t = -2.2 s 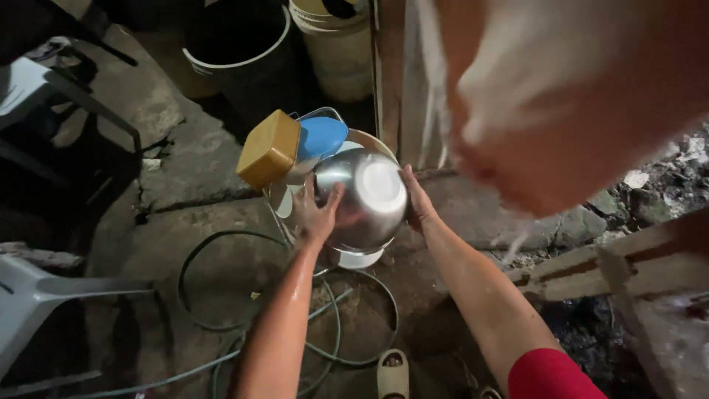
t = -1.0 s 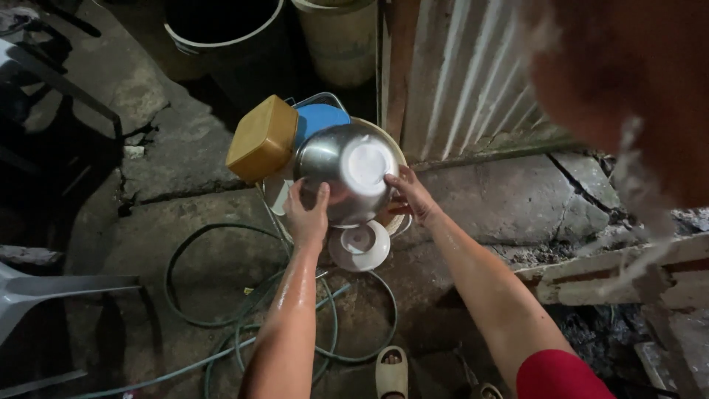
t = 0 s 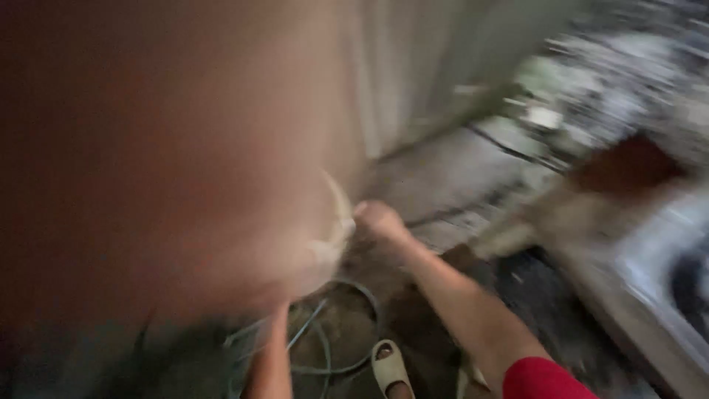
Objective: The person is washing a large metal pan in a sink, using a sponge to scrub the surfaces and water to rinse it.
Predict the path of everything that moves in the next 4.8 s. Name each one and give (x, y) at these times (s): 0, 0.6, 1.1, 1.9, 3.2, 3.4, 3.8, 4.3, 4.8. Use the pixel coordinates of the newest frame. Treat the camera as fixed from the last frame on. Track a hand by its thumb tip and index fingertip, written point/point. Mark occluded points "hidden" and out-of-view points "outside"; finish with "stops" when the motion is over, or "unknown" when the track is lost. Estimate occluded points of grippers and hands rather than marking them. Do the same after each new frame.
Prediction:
long-handled metal ladle: hidden outside (697, 335) outside outside outside outside outside outside
left hand: (285, 224)/(250, 218) (610, 354)/(621, 340) (673, 328)/(675, 345) outside outside outside outside outside outside
right hand: (353, 232)/(353, 218) outside outside outside outside outside outside outside outside

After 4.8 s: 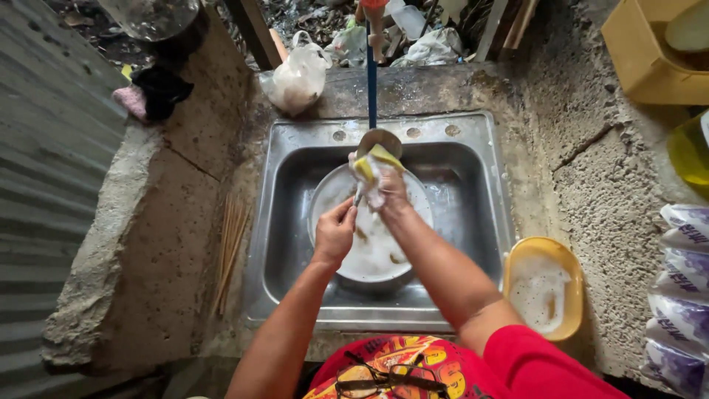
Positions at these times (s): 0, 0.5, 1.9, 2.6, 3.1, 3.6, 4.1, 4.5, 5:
long-handled metal ladle: (358, 197) (305, 223) (314, 199) (332, 229) (331, 195) (331, 195) (262, 159) (316, 202) (321, 189)
yellow and green sponge: (376, 164) (372, 199) (359, 177) (349, 149) (334, 182) (357, 219) (419, 225) (527, 289) (527, 289)
red faucet knob: (373, 3) (373, 3) (373, 3) (373, 3) (373, 3) (373, 3) (373, 3) (373, 3) outside
left hand: (354, 208)/(355, 197) (331, 215)/(347, 200) (314, 204)/(325, 214) (344, 203)/(336, 227) (338, 192)/(341, 193) (281, 154)/(275, 145) (266, 150)/(282, 157) (350, 181)/(346, 178) (367, 159)/(360, 153)
right hand: (365, 170)/(364, 160) (376, 202)/(375, 200) (346, 182)/(351, 173) (338, 153)/(349, 135) (333, 177)/(329, 170) (342, 221)/(347, 220) (409, 237)/(402, 228) (508, 234)/(524, 205) outside/(374, 4)

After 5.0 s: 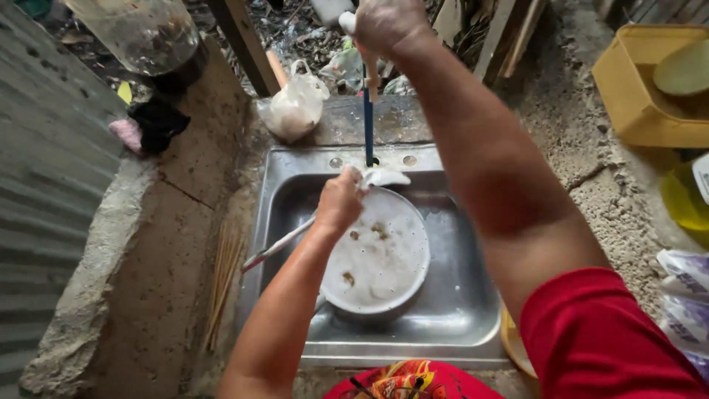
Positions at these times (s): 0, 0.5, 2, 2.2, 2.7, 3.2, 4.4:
long-handled metal ladle: (319, 218) (317, 221) (300, 207) (294, 198) (374, 182) (399, 156) (398, 145)
left hand: (367, 188)/(359, 182) (375, 182)/(364, 184) (354, 189)/(357, 188) (346, 184)/(345, 186) (384, 181)/(384, 182) (397, 161)/(399, 158) (376, 185)/(377, 175)
right hand: (359, 27)/(375, 39) (415, 104)/(418, 108) (371, 155)/(371, 161) (361, 176)/(374, 170) (381, 151)/(380, 155) (409, 118)/(404, 128) (408, 88)/(410, 83)

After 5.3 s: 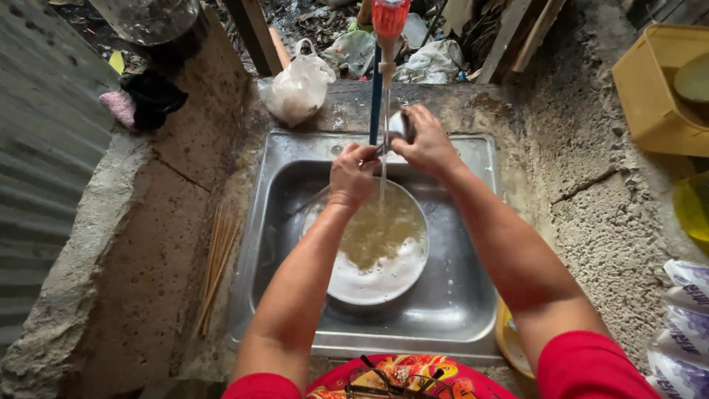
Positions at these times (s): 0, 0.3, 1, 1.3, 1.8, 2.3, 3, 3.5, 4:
long-handled metal ladle: (363, 161) (334, 188) (328, 209) (327, 209) (314, 215) (329, 205) (334, 202) (304, 180) (304, 192)
left hand: (379, 160)/(379, 152) (378, 168)/(377, 160) (377, 167)/(377, 171) (366, 180)/(368, 174) (363, 188)/(362, 185) (356, 185)/(357, 176) (377, 176)/(380, 174) (353, 175)/(354, 179) (352, 178)/(353, 180)
right hand: (393, 145)/(402, 111) (378, 164)/(387, 134) (371, 160)/(373, 156) (373, 158)/(374, 143) (367, 163)/(370, 161) (380, 128)/(381, 140) (399, 127)/(398, 124) (365, 182)/(389, 161) (359, 168)/(388, 156)

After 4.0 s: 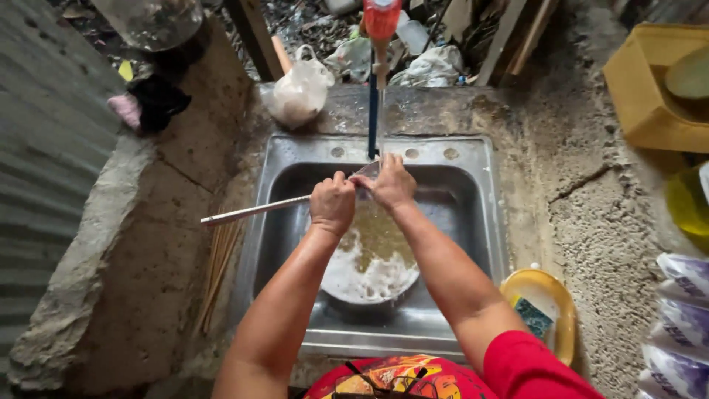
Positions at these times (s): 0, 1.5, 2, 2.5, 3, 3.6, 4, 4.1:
long-handled metal ladle: (297, 201) (342, 179) (331, 184) (372, 150) (383, 145) (389, 135) (425, 132) (442, 143)
left hand: (345, 187)/(346, 188) (389, 167)/(393, 168) (357, 140)/(367, 136) (360, 117)/(363, 134) (373, 119)/(379, 125) (385, 143)/(388, 146) (354, 180)/(360, 180) (342, 167)/(341, 168)
right hand: (352, 177)/(382, 164) (385, 134)/(395, 137) (375, 147)/(372, 148) (385, 134)/(377, 136) (385, 140)/(386, 139) (431, 87)/(429, 79) (517, 63)/(514, 46) (545, 61)/(538, 66)

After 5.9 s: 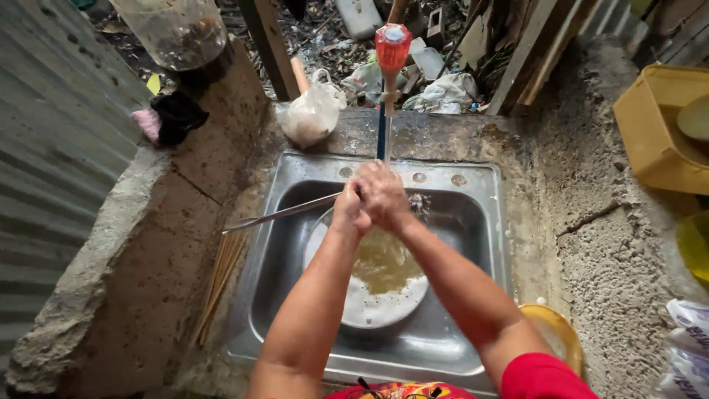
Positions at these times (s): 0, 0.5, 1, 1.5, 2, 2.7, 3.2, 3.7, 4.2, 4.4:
long-handled metal ladle: (310, 205) (319, 201) (327, 203) (322, 181) (325, 181) (327, 200) (353, 195) (390, 193) (395, 187) (365, 190)
left hand: (361, 174)/(368, 183) (381, 178)/(384, 182) (383, 188)/(382, 181) (401, 194)/(392, 191) (393, 177)/(388, 182) (389, 175)/(391, 179) (385, 179)/(392, 179) (385, 173)/(394, 176) (400, 180)/(407, 185) (396, 188)/(394, 187)
right hand: (368, 175)/(363, 172) (388, 173)/(389, 154) (386, 186)/(406, 169) (394, 177)/(392, 177) (393, 186)/(412, 175) (396, 168)/(389, 174) (398, 165)/(412, 175) (414, 152)/(417, 153) (439, 178)/(447, 172) (408, 150)/(405, 157)

